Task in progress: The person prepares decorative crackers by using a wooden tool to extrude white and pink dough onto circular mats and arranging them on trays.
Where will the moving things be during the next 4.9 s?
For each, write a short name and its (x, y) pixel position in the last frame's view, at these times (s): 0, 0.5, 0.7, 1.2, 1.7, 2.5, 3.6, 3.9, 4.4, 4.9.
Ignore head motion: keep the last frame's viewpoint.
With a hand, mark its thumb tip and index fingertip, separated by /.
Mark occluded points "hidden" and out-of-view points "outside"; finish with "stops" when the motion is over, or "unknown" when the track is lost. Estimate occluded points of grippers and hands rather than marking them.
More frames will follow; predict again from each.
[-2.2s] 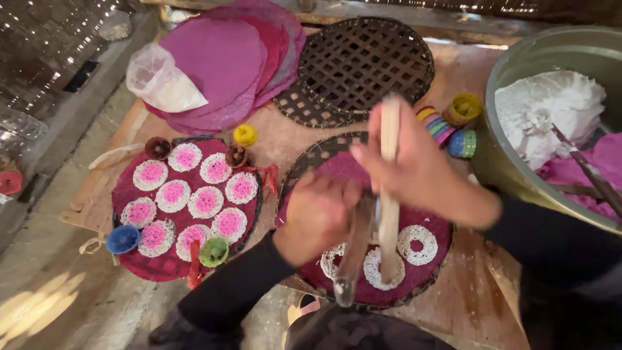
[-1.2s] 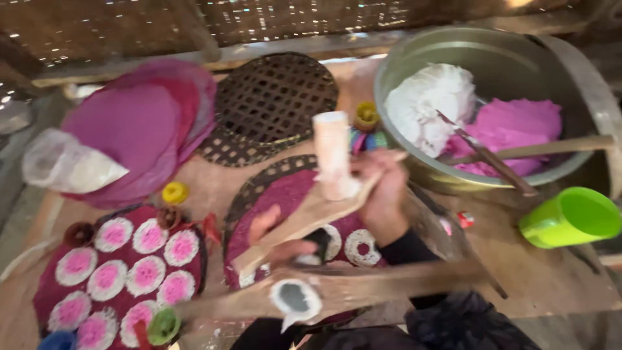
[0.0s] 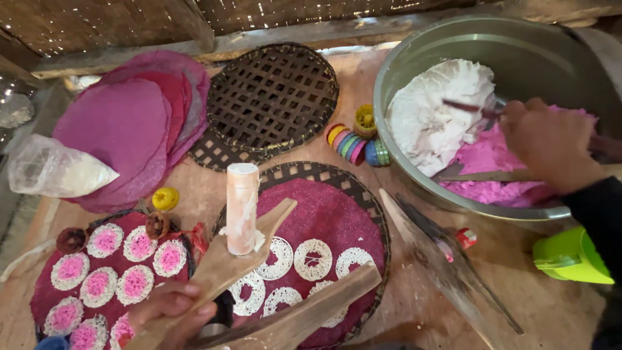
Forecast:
light wooden press plunger: (238, 248) (255, 224) (270, 207) (282, 162) (250, 173) (250, 164) (230, 159) (274, 191) (243, 233) (240, 233)
dark wooden press barrel with handles: (243, 338) (235, 319) (266, 289) (320, 196) (314, 200) (312, 206) (262, 186) (188, 238) (155, 291) (152, 292)
dark narrow dough spatula: (505, 117) (455, 147) (450, 162) (454, 192) (344, 221) (313, 241) (409, 181) (461, 147) (455, 169) (455, 169)
woven tray with magenta mat and white dough rings: (303, 253) (303, 253) (303, 253) (303, 253) (303, 253) (303, 253) (303, 253) (303, 253) (313, 243) (325, 242)
left hand: (212, 309)/(188, 306) (225, 269)/(206, 263) (263, 266)/(242, 249) (340, 194)/(303, 175) (307, 203)/(288, 188) (296, 190)/(286, 187) (267, 181)/(239, 165) (230, 234)/(203, 209) (198, 265)/(176, 245) (184, 271)/(171, 244)
right hand: (502, 126)/(514, 126) (459, 159)/(463, 150) (455, 174)/(453, 161) (500, 203)/(483, 193) (378, 221)/(369, 200) (362, 228)/(342, 203) (441, 199)/(432, 193) (471, 154)/(478, 148) (345, 277)/(333, 271) (358, 262)/(353, 255)

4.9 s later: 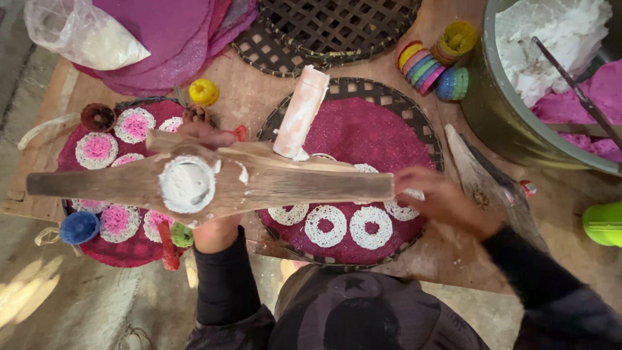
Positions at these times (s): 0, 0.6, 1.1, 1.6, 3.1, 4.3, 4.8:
light wooden press plunger: (294, 136) (342, 195) (489, 152) (418, 168) (342, 148) (356, 115) (289, 137)
dark wooden press barrel with handles: (189, 184) (226, 179) (294, 168) (348, 211) (297, 157) (319, 142) (274, 171)
left hand: (227, 166)/(209, 133) (266, 155)/(261, 127) (286, 157)/(295, 134) (369, 228)/(358, 202) (218, 114)/(237, 129) (338, 156)/(329, 128) (298, 167)/(276, 134)
right hand: (398, 196)/(393, 188) (392, 156)/(356, 177) (518, 165)/(450, 120) (410, 228)/(421, 141) (375, 150)/(387, 158) (391, 135)/(378, 139) (319, 169)/(323, 151)

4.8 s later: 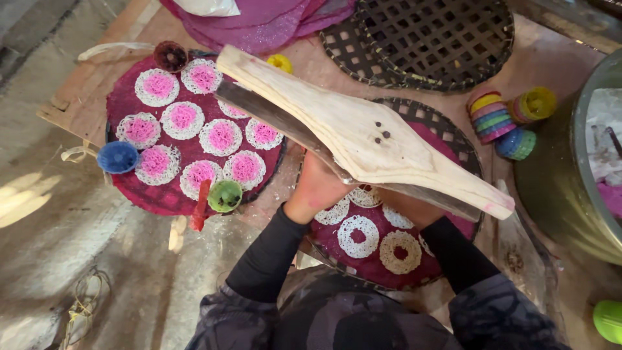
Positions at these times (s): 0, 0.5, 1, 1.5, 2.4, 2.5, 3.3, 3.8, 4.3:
light wooden press plunger: (374, 141) (374, 135) (360, 130) (346, 132) (274, 135) (273, 131) (342, 117) (318, 124) (277, 132)
dark wooden press barrel with handles: (345, 167) (345, 164) (337, 167) (326, 169) (273, 177) (272, 175) (332, 156) (310, 164) (278, 171)
thin white ring mold: (365, 192) (367, 192) hidden hidden hidden hidden hidden hidden (353, 139)
left hand: (372, 173)/(361, 133) (373, 174)/(364, 139) (364, 175)/(354, 140) (356, 177)/(344, 143) (306, 173)/(290, 146) (305, 172)/(290, 145) (370, 165)/(358, 127) (348, 173)/(337, 136) (319, 176)/(301, 136)
right hand: (373, 180)/(378, 164) (378, 172)/(382, 164) (373, 177)/(378, 170) (360, 211)/(369, 169) (348, 164)/(347, 138) (350, 164)/(348, 138) (436, 305)/(432, 288) (437, 274)/(433, 270) (449, 262)/(448, 263)

